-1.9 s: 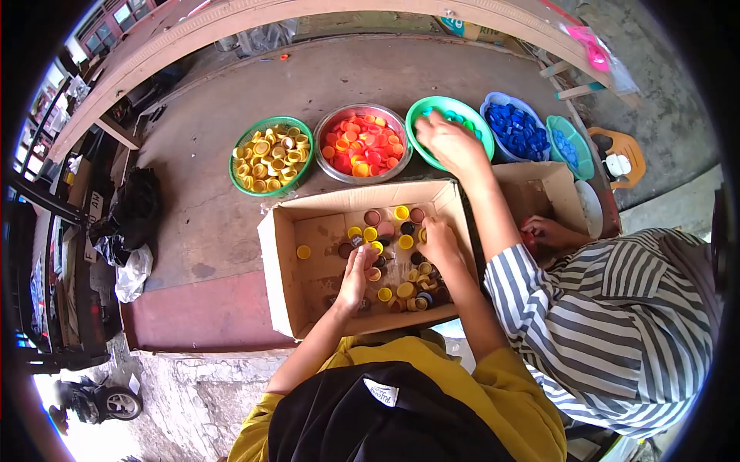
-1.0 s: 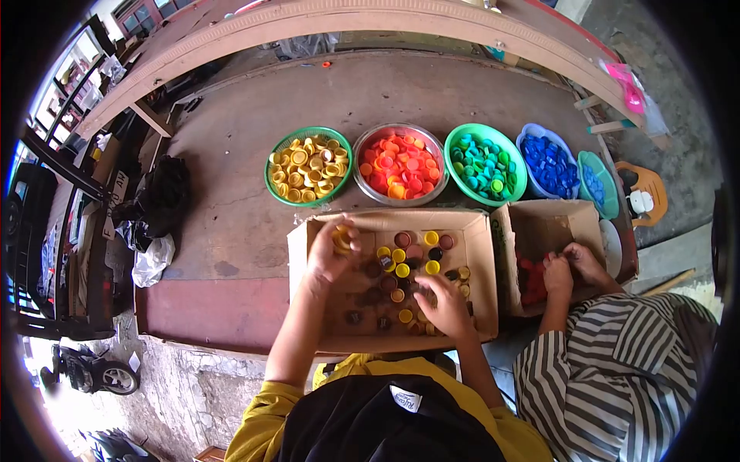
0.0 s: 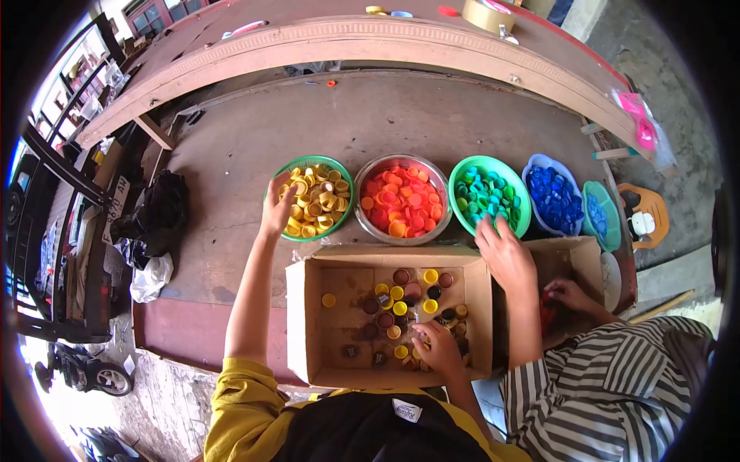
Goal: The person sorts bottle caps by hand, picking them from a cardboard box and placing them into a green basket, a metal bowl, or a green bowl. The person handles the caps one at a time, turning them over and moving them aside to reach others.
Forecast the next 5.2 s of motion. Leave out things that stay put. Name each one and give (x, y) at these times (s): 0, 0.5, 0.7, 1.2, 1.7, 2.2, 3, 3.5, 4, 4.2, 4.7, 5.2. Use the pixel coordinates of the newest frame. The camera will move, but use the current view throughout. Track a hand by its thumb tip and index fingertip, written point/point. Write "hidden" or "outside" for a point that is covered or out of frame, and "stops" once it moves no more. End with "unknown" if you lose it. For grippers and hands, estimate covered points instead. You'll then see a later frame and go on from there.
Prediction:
bunch of gold bottle caps: hidden hidden hidden hidden hidden (442, 315) (425, 333) (384, 341) (389, 329) (387, 329) (367, 312) hidden
black bottle cap: hidden hidden hidden (401, 320) (401, 320) (401, 320) (398, 315) (363, 295) stops
left hand: (295, 185)/(286, 171) (294, 239)/(280, 217) (301, 237)/(295, 219) (332, 284)/(321, 270) (386, 341)/(388, 327) (388, 343)/(389, 328) (407, 330)/(407, 317) (385, 314)/(404, 320) (375, 305)/(400, 308) (376, 307)/(398, 311) (362, 285)/(374, 296) (339, 188)/(326, 159)
right hand: (416, 339)/(417, 327) (417, 336)/(417, 323) (416, 337)/(416, 324) (463, 315)/(461, 304) (441, 327)/(457, 301) (437, 319)/(447, 302) (423, 342)/(424, 322) (402, 341)/(407, 316) (441, 320)/(444, 306) (444, 316)/(447, 309) (406, 336)/(409, 321) (433, 337)/(436, 323)

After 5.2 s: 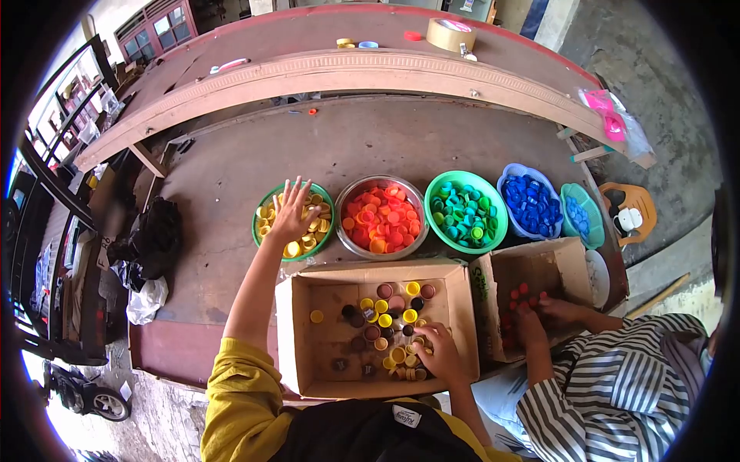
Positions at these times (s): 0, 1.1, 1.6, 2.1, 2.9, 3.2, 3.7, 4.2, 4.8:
bunch of gold bottle caps: hidden hidden hidden hidden (418, 332) (375, 350) (368, 344) stops
bright yellow bottle cap: (409, 315) (409, 315) (409, 315) (409, 315) (414, 329) (416, 337) (432, 313) hidden hidden
left hand: (320, 210)/(307, 183) (313, 213)/(289, 193) (295, 224)/(267, 203) (295, 251)/(273, 226) (362, 329)/(383, 331) (373, 329)/(382, 332) (366, 326)/(370, 329) stops
right hand: (417, 345)/(418, 331) (414, 344)/(415, 330) (442, 331)/(442, 316) (430, 335)/(436, 325) (414, 339)/(415, 325) (398, 340)/(402, 315) (430, 322)/(430, 303) (424, 324)/(417, 313) (420, 321)/(423, 314)

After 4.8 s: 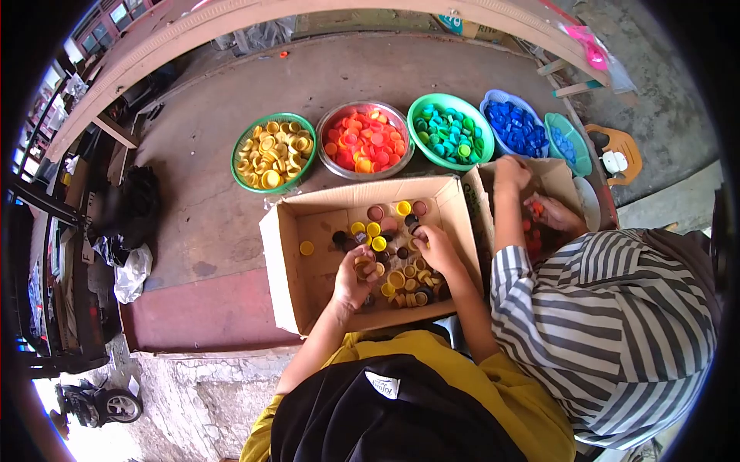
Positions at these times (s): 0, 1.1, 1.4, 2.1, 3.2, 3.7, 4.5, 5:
bunch of gold bottle caps: (364, 267) (284, 166) (287, 151) hidden hidden hidden hidden hidden
bunch of gold bottle caps: hidden hidden hidden hidden (418, 265) (398, 261) (327, 216) (270, 153)
left hand: (360, 249)/(364, 249) (275, 153)/(286, 154) (296, 140)/(285, 129) (305, 161)/(279, 127) (386, 288)/(380, 273) (385, 252)/(398, 253) (316, 199)/(334, 202) (264, 141)/(263, 140)
right hand: (415, 241)/(417, 233) (389, 267)/(388, 254) (393, 268)/(391, 256) (436, 255)/(432, 247) (413, 275)/(414, 264) (396, 265)/(403, 256) (390, 268)/(390, 254) (403, 272)/(403, 262)

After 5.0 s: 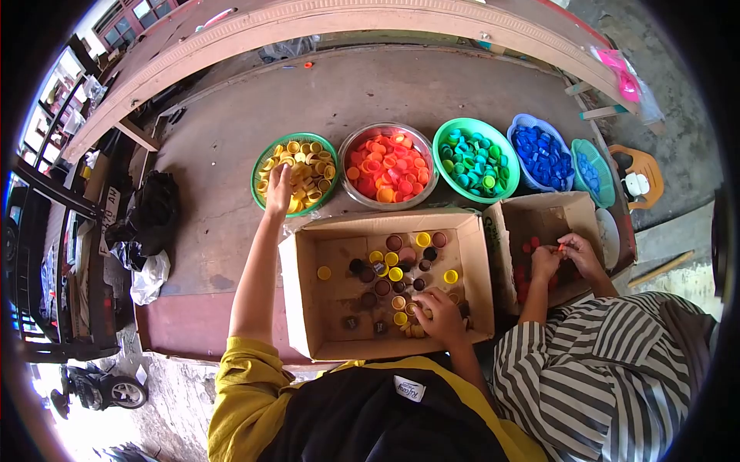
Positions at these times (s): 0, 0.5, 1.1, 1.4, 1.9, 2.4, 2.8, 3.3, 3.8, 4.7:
bunch of gold bottle caps: hidden hidden hidden hidden hidden (411, 326) (396, 308) (385, 309) (285, 178) hidden
left hand: (284, 164)/(284, 162) (319, 187)/(310, 158) (316, 199)/(292, 172) (370, 285)/(354, 257) (390, 303)/(399, 313) (368, 298)/(378, 306) (385, 287)/(406, 288) (375, 283)/(395, 286) (285, 177)/(284, 169) (307, 190)/(288, 158)
right hand: (417, 309)/(417, 299) (415, 308)/(415, 299) (421, 304)/(416, 298) (415, 300)/(413, 298) (407, 316)/(410, 308) (416, 334)/(418, 323) (402, 320)/(397, 302) (391, 320)/(390, 291) (407, 313)/(405, 304) (425, 292)/(423, 281)

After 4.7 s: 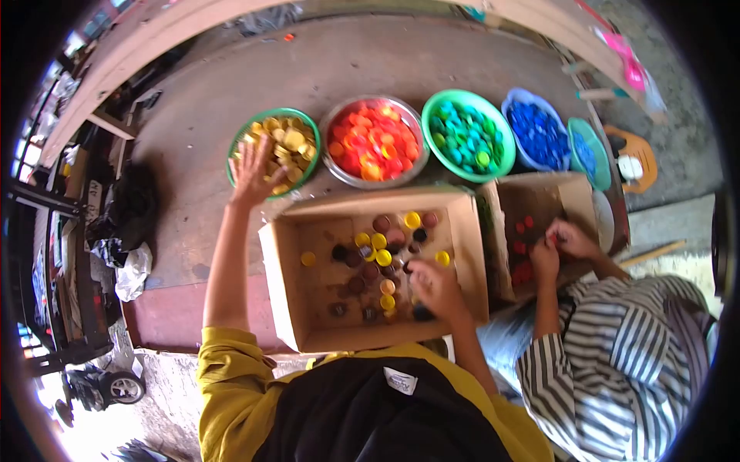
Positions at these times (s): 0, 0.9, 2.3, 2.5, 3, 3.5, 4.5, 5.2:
bunch of gold bottle caps: hidden (436, 297) (392, 283) (388, 280) (387, 280) (399, 289) (284, 211) hidden
left hand: (287, 170)/(265, 136) (403, 294)/(394, 267) (384, 267)/(395, 269) (378, 264)/(391, 265) (375, 263)/(391, 263) (381, 265)/(403, 265) (281, 195)/(285, 179) (280, 159)/(264, 135)
right hand: (415, 278)/(413, 267) (434, 305)/(435, 295) (449, 303)/(450, 301) (447, 299)/(447, 300) (446, 303)/(446, 301) (419, 304)/(423, 287) (413, 297)/(412, 290) (419, 291)/(416, 282)

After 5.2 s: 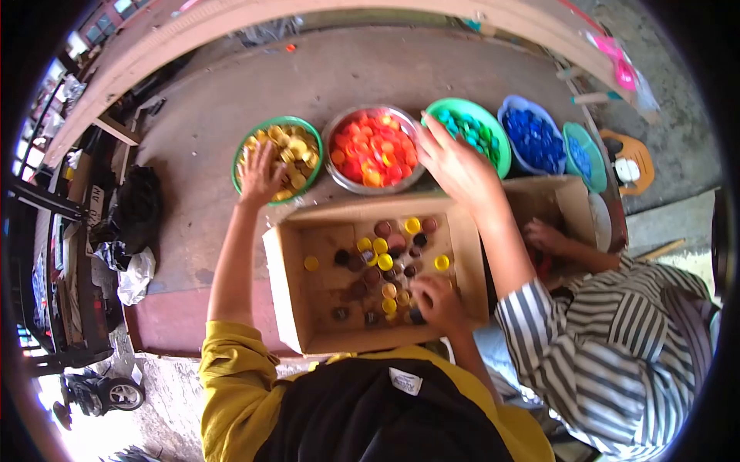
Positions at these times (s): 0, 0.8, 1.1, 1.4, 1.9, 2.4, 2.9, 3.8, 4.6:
bunch of gold bottle caps: hidden hidden hidden hidden hidden (423, 300) (422, 301) (412, 280) (385, 271)
left hand: (284, 166)/(269, 142) (403, 304)/(405, 283) (414, 318)/(424, 307) (412, 283)/(425, 259) (402, 304)/(412, 289) (408, 310)/(408, 297) (406, 315)/(407, 306) (398, 258)/(416, 263) (380, 251)/(390, 253)
right hand: (420, 292)/(417, 283) (441, 271)/(443, 260) (446, 301)/(445, 298) (447, 312)/(449, 303) (435, 311)/(438, 296) (435, 312)/(435, 302) (433, 311)/(433, 302) (413, 292)/(414, 280) (408, 295)/(410, 285)

